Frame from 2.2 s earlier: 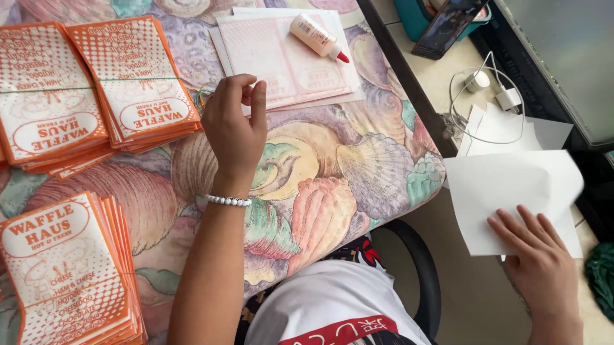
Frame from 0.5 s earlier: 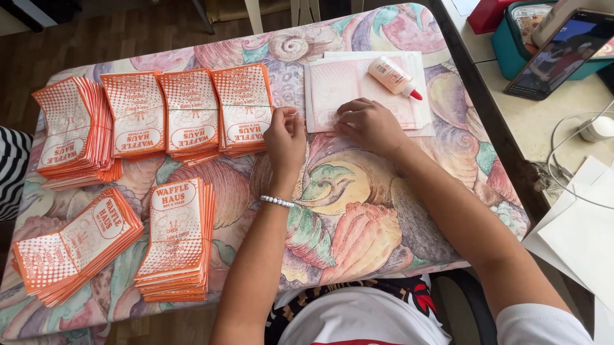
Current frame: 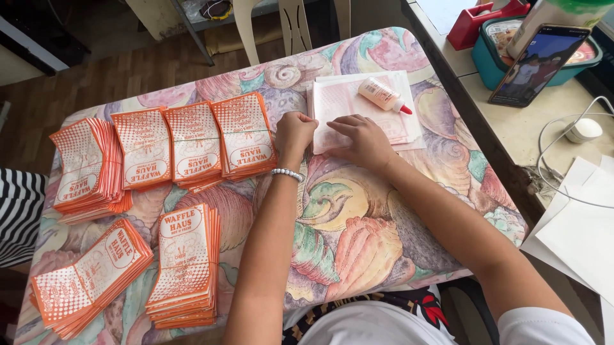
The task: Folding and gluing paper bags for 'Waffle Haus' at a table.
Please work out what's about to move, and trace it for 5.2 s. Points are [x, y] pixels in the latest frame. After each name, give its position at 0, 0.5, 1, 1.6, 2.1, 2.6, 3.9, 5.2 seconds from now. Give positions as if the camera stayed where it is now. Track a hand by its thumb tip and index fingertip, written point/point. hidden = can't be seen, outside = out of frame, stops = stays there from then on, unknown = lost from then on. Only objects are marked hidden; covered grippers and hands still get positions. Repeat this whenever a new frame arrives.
glue bottle with red cap: [383, 96] [383, 96] [383, 96] [383, 96] [371, 99] [374, 84] [364, 108] [364, 108]
thin bunch of printed Waffle Haus bag sheets: [360, 113] [360, 109] [358, 106] [352, 108] [349, 113] [340, 116] [308, 209] [314, 205]
left hand: [316, 124]/[314, 124] [316, 100]/[311, 98] [308, 91]/[319, 108] [311, 119]/[304, 111] [316, 115]/[313, 121] [312, 112]/[307, 110] [240, 224]/[245, 219] [247, 229]/[255, 226]
right hand: [327, 151]/[327, 126] [332, 128]/[327, 122] [333, 125]/[344, 119] [345, 107]/[344, 105] [359, 103]/[369, 83] [374, 100]/[376, 81] [352, 201]/[378, 154] [353, 204]/[376, 163]

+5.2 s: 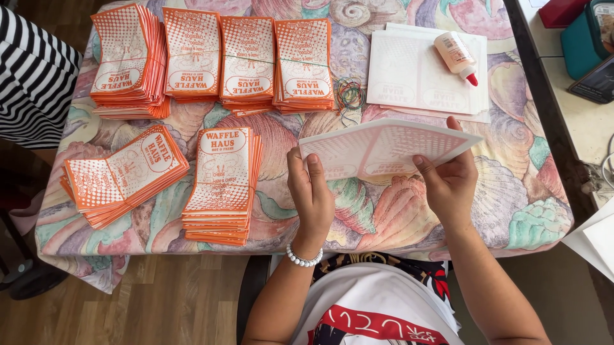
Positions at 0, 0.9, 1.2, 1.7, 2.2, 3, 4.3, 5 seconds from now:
thin bunch of printed Waffle Haus bag sheets: [376, 150] [378, 149] [380, 155] [379, 153] [377, 163] [378, 156] [375, 207] [375, 205]
left hand: [310, 156]/[317, 155] [306, 160]/[316, 156] [307, 161]/[316, 158] [306, 163]/[316, 162] [301, 163]/[313, 172] [303, 162]/[315, 164] [311, 165]/[319, 160] [316, 171]/[327, 170]
right hand: [417, 158]/[457, 118] [419, 155]/[440, 130] [421, 157]/[434, 144] [419, 163]/[430, 152] [420, 167]/[429, 160] [414, 158]/[466, 115] [368, 155]/[367, 152] [378, 160]/[381, 165]

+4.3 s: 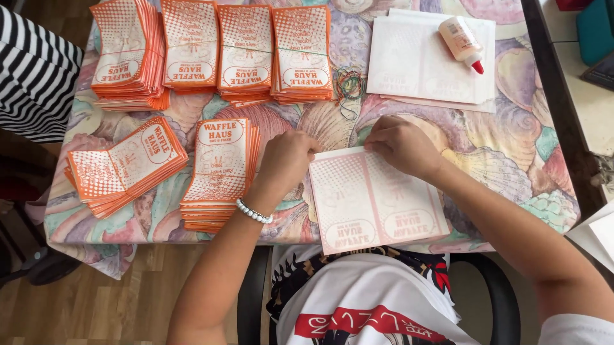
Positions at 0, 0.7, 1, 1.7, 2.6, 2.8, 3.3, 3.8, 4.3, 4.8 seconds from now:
left hand: [310, 156]/[318, 151] [314, 162]/[325, 161] [311, 165]/[316, 172] [311, 167]/[311, 177] [310, 161]/[321, 155] [310, 164]/[318, 162] [312, 167]/[313, 175] [311, 171]/[312, 175] [331, 174]/[341, 154] [337, 183]/[338, 155]
right hand: [368, 146]/[367, 143] [378, 151]/[380, 156] [377, 154]/[377, 158] [370, 160]/[356, 157] [373, 157]/[353, 157] [373, 157]/[353, 158] [370, 161]/[344, 159] [373, 160]/[343, 159] [369, 161]/[351, 161] [383, 150]/[379, 152]

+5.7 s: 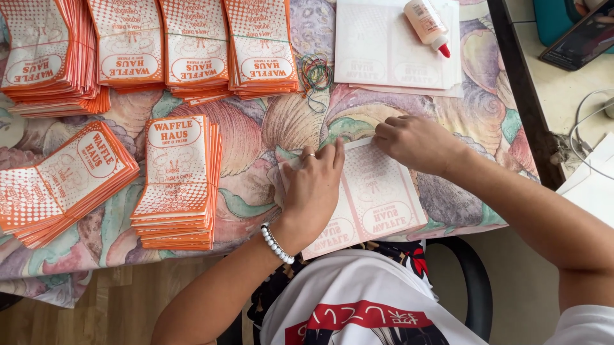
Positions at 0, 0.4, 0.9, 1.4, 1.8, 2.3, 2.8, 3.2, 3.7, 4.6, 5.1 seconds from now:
thin bunch of printed Waffle Haus bag sheets: [349, 196] [350, 195] [352, 194] [352, 194] [352, 194] [358, 193] [396, 118] [378, 121] [353, 189] [347, 192] [345, 193]
left hand: [327, 176]/[336, 142] [328, 177]/[346, 144] [350, 170]/[355, 141] [346, 171]/[356, 140] [354, 152]/[357, 144] [353, 136]/[355, 129] [333, 121]/[330, 122] [312, 135]/[321, 149] [302, 172]/[307, 196] [288, 172]/[282, 153] [290, 173]/[282, 151]
right hand: [384, 143]/[390, 146] [388, 143]/[390, 145] [384, 144]/[390, 143] [388, 145]/[381, 140] [421, 138]/[400, 134] [420, 142]/[419, 119] [437, 141]/[461, 55] [392, 120]/[454, 64] [309, 134]/[304, 109] [287, 148]/[283, 141] [291, 148]/[286, 144]

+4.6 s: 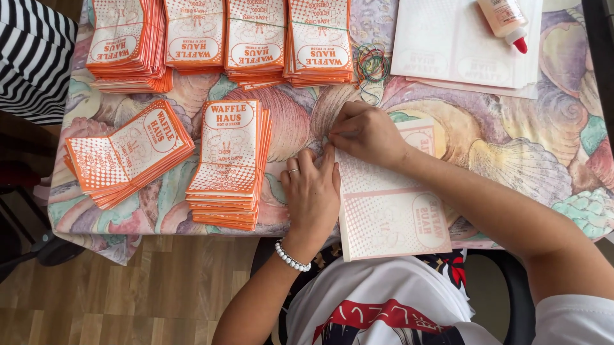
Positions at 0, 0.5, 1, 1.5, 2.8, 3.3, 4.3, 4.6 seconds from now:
left hand: [334, 165]/[329, 145] [335, 166]/[329, 143] [334, 166]/[328, 144] [334, 167]/[328, 142] [354, 165]/[364, 128] [361, 166]/[367, 135] [370, 168]/[375, 135] [369, 167]/[376, 133]
right hand: [333, 140]/[330, 133] [338, 140]/[333, 137] [346, 143]/[348, 145] [355, 143]/[361, 147] [387, 137]/[386, 138] [409, 141]/[412, 145] [417, 144]/[414, 143] [411, 143]/[401, 137]

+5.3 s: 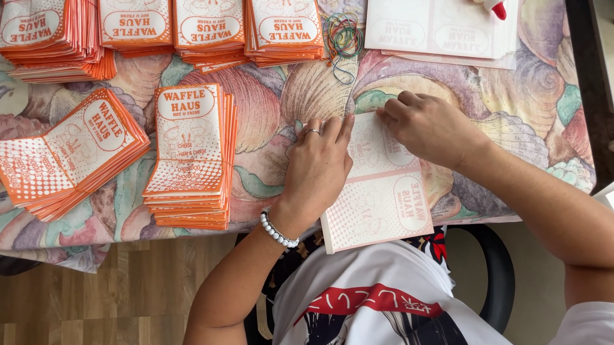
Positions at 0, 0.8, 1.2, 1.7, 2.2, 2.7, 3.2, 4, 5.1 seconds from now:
thin bunch of printed Waffle Haus bag sheets: [372, 176] [370, 176] [376, 177] [385, 176] [404, 141] [400, 170] [400, 190] [366, 83] [330, 144]
left hand: [342, 151]/[352, 116] [348, 145]/[351, 119] [332, 125]/[339, 112] [346, 135]/[343, 123] [329, 159]/[336, 145] [332, 159]/[329, 148] [342, 157]/[352, 166] [337, 66]/[316, 15] [300, 115]/[292, 101]
right hand: [393, 118]/[394, 119] [441, 116]/[409, 107] [433, 142]/[435, 102] [403, 167]/[415, 123] [424, 133]/[447, 108] [436, 155]/[456, 111] [404, 181]/[375, 93] [407, 65]/outside [369, 87]/[370, 66]

